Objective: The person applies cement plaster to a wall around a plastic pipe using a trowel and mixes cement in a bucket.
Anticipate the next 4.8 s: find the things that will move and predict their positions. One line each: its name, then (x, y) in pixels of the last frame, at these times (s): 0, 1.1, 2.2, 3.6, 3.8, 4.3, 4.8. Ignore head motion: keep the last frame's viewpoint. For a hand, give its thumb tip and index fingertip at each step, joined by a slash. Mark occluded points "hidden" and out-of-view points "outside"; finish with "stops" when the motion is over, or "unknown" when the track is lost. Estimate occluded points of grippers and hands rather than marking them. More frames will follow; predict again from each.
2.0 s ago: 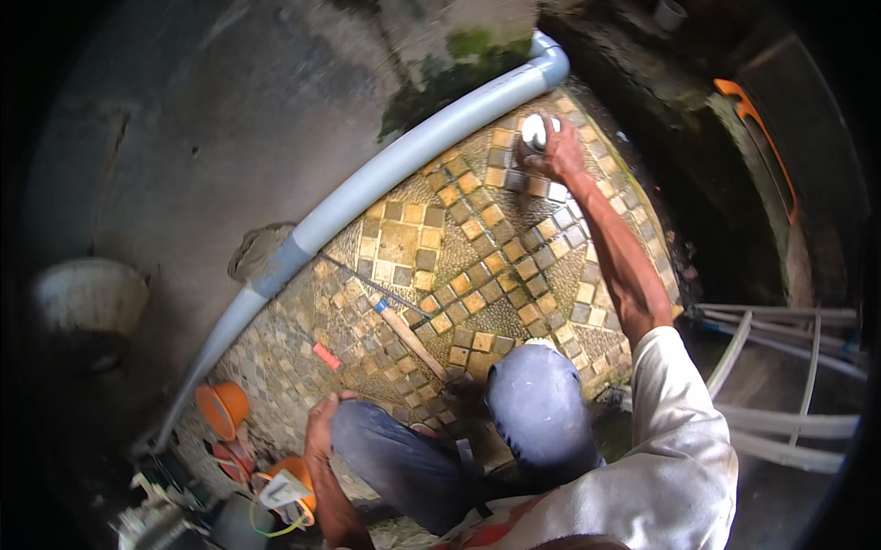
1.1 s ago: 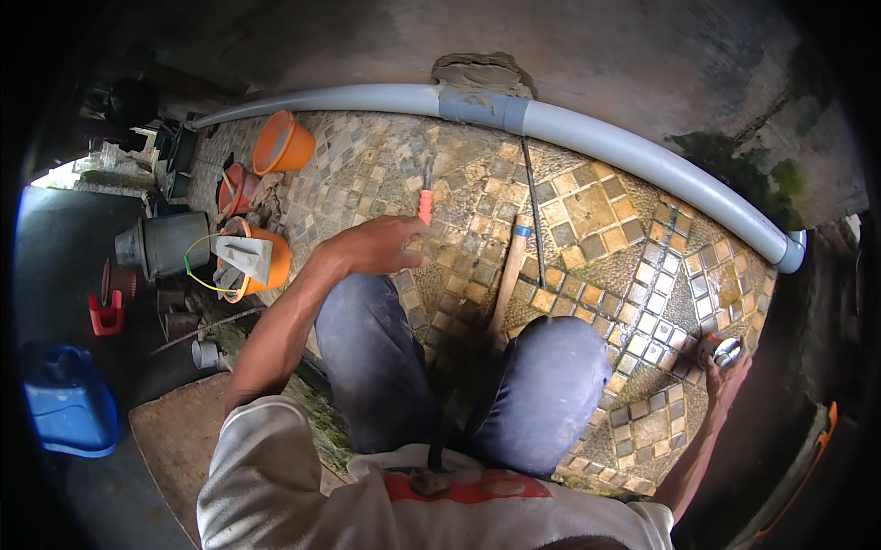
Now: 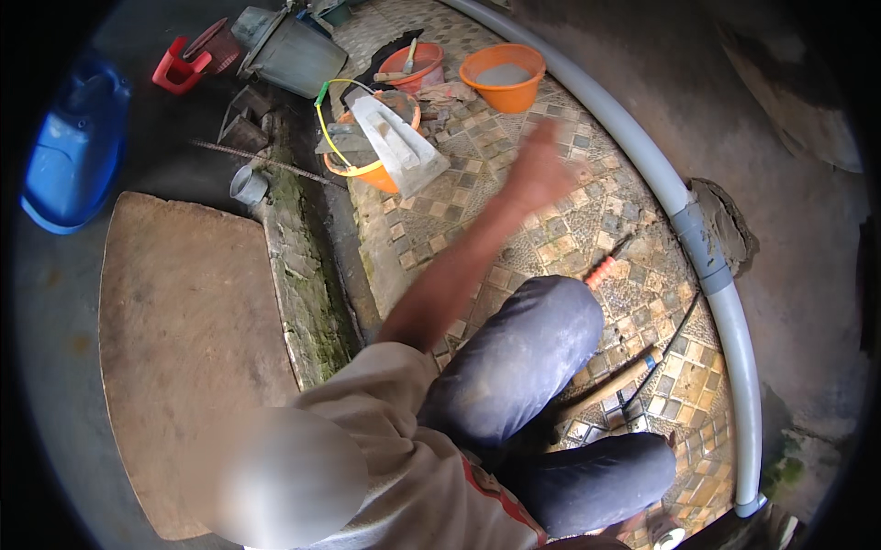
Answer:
long white plank: (396, 143) (434, 247) (489, 250) stops
orange cement bucket with yellow handle: (372, 148) (372, 148) (376, 146) hidden (412, 187) (412, 212) (405, 210)
rectangular gray plastering float: (347, 137) (347, 137) (356, 138) hidden hidden (379, 207) (379, 207)
left hand: (580, 168)/(558, 128) (410, 281)/(401, 244) (345, 151)/(321, 152) (429, 193)/(438, 174) (419, 221)/(429, 202) (425, 249)/(420, 222) (340, 209)/(307, 185)
right hand: (650, 432)/(671, 419) (652, 423)/(672, 407) (625, 399)/(637, 383) unknown

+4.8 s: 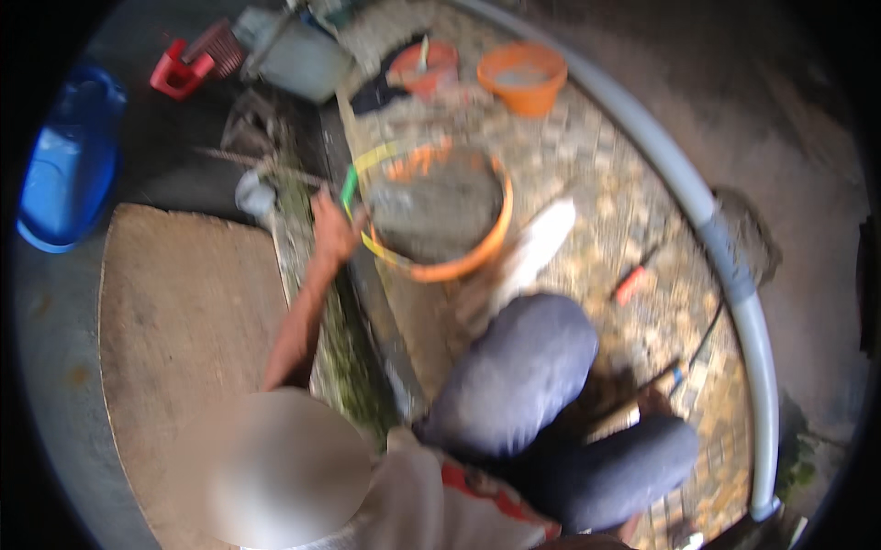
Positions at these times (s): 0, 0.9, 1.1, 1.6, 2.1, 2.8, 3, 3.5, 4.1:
orange cement bucket with yellow handle: (435, 210) (453, 214) stops
rectangular gray plastering float: (406, 206) (427, 172) (429, 150) (520, 172) (582, 237) stops
left hand: (362, 210)/(327, 184) (414, 184)/(414, 167) (420, 165)/(430, 159) (517, 166)/(523, 173) (585, 244)/(585, 239) (529, 152)/(517, 121) (465, 130)/(454, 107) (423, 113)/(399, 95) (417, 90)/(400, 87)

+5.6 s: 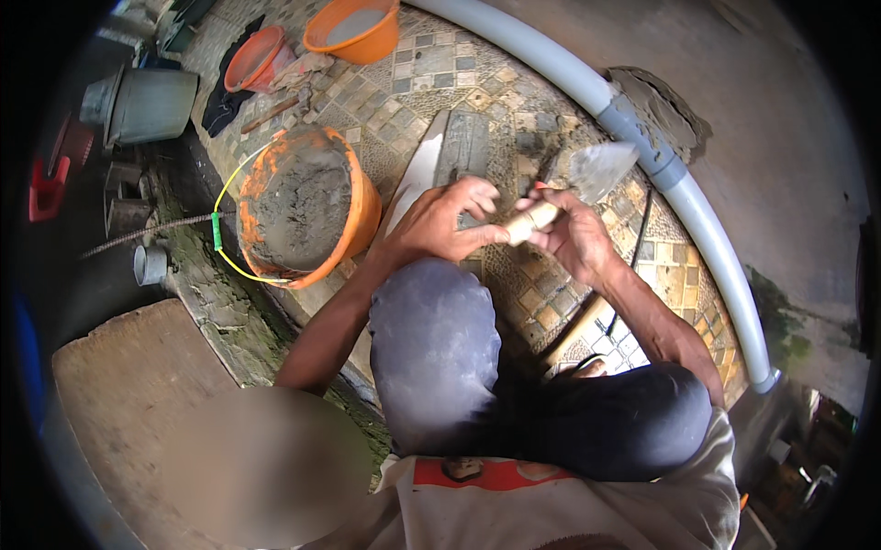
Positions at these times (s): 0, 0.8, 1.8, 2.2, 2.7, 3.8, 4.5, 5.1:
rectangular gray plastering float: (464, 162) (511, 243) (504, 265) stops
pointed trowel with wooden handle: (571, 188) (591, 215) (655, 245) (658, 257) (651, 261) (661, 270) (634, 255) (644, 286)
thin dark hacksaw blade: (640, 236) (640, 236) (640, 236) (640, 236) (640, 236) (646, 263) (628, 237) (648, 253)
left hand: (498, 228)/(481, 181) (489, 290)/(474, 274) (423, 260)/(426, 247) (406, 277)/(405, 268) (418, 274)/(422, 263) (419, 282)/(421, 273) (430, 290)/(434, 279) (455, 286)/(460, 274)
right hand: (553, 188)/(535, 198) (565, 252)/(571, 253) (635, 278)/(647, 280) (635, 294)/(649, 293) (631, 299)/(645, 297) (646, 301)/(651, 305) (607, 295)/(610, 299) (634, 320)/(636, 322)

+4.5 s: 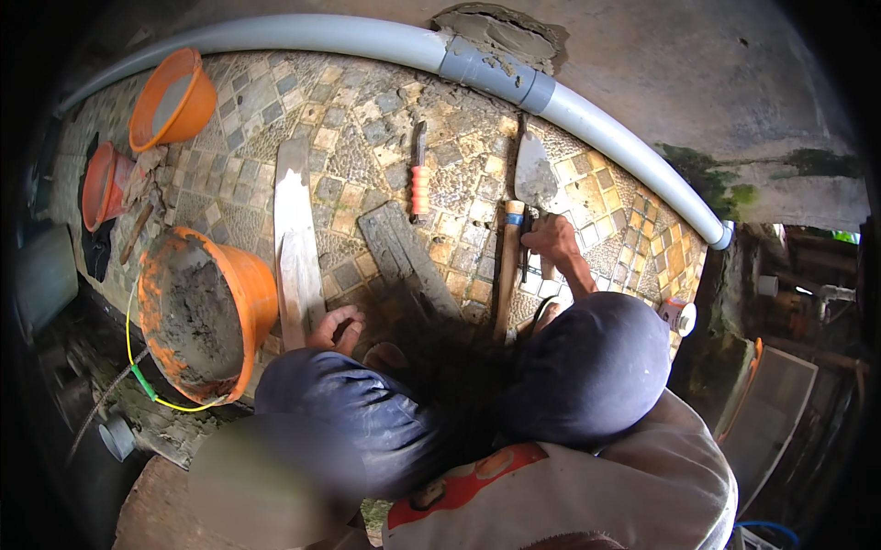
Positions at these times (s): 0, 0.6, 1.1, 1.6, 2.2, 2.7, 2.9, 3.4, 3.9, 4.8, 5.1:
long white plank: (296, 245) (296, 245) (296, 245) (296, 245) (296, 245) (310, 244) (323, 252) (136, 355) (180, 371) hidden hidden
pointed trowel with wooden handle: (535, 187) (558, 211) (582, 242) (377, 178) (429, 267) (424, 219) (429, 213) (427, 211) (425, 215) (422, 126) (447, 183)
chisel with red handle: (418, 177) (418, 177) (418, 177) (418, 177) (457, 266) (454, 292) stops
thin dark hacksaw blade: (520, 172) (551, 177) (557, 217) (549, 213) stops
left hand: (356, 325)/(354, 311) (374, 311)/(373, 296) (340, 338)/(337, 321) (434, 318)/(434, 283) (377, 324)/(360, 302) (319, 292)/(287, 271) (319, 336)/(293, 312) (157, 415)/(129, 404) (176, 381)/(166, 385) (128, 403)/(143, 367) (140, 379)/(155, 360)
right hand: (527, 236)/(532, 238) (566, 246)/(569, 247) (571, 286)/(589, 279) (412, 210)/(411, 182) (471, 276)/(462, 262) (447, 263)/(455, 253) (452, 260)/(457, 250) (448, 255)/(457, 246) (453, 262)/(460, 251) (440, 180)/(447, 176) (455, 242)/(466, 224)

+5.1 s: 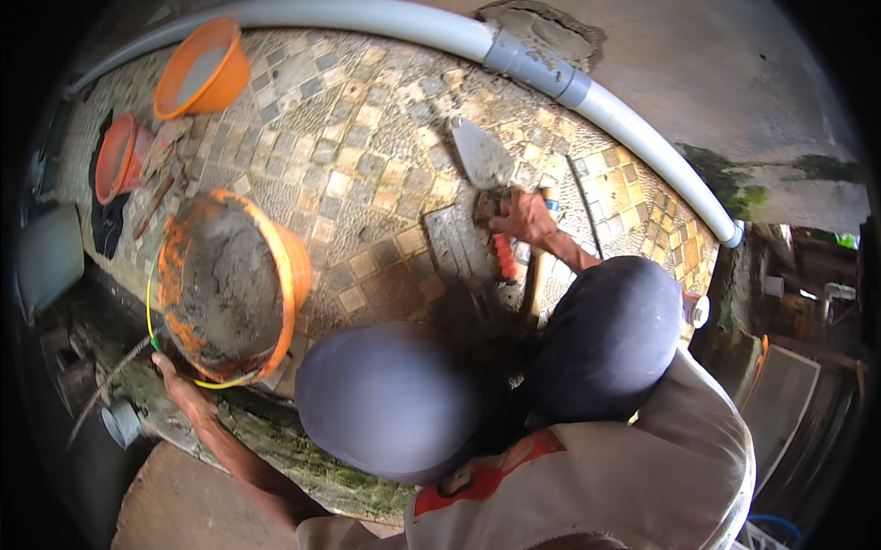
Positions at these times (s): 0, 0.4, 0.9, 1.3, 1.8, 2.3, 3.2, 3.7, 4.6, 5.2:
pointed trowel with wooden handle: (489, 168) (412, 150) (249, 196) (499, 59) (589, 43) (575, 48) (548, 29) (574, 54) (617, 54) (644, 84)
left hand: (155, 355)/(171, 336) (165, 347)/(185, 334) (169, 342)/(186, 318) (170, 342)/(187, 321) (166, 338)/(185, 327) (164, 342)/(185, 331) (164, 336)/(190, 341) (164, 337)/(192, 349) (164, 339)/(190, 344) (167, 338)/(187, 334)
right hand: (494, 225)/(505, 209) (426, 224)/(437, 212) (256, 260)/(269, 245) (519, 105)/(521, 95) (607, 67)/(619, 78) (593, 78)/(611, 87) (561, 53)/(578, 60) (592, 83)/(607, 85) (628, 80)/(639, 86) (657, 113)/(669, 116)

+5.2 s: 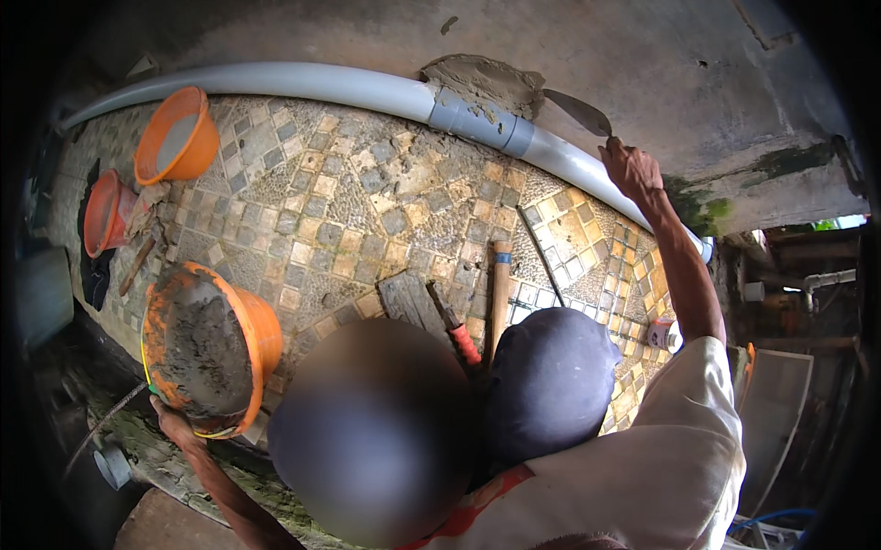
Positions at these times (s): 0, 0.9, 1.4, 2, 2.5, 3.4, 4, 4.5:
orange cement bucket with yellow handle: (209, 349) (212, 342) (207, 346) (281, 252) (429, 221) (502, 208) (495, 213) (498, 215)
pointed trowel with wooden handle: (586, 120) (329, 201) (213, 262) (365, 138) (555, 168) (509, 225) (527, 257) (562, 217)
left hand: (154, 395)/(172, 392) (154, 395)/(171, 385) (157, 397)/(173, 382) (186, 285)/(209, 268) (304, 193)/(327, 203) (409, 126)/(426, 175) (390, 140)/(413, 178) (393, 140)/(420, 175)
right hand: (601, 147)/(615, 147) (350, 266)/(359, 253) (237, 318)/(242, 307) (357, 206)/(361, 201) (528, 225)/(538, 222) (533, 231)/(534, 228) (529, 269)/(536, 263) (606, 246)/(609, 238)

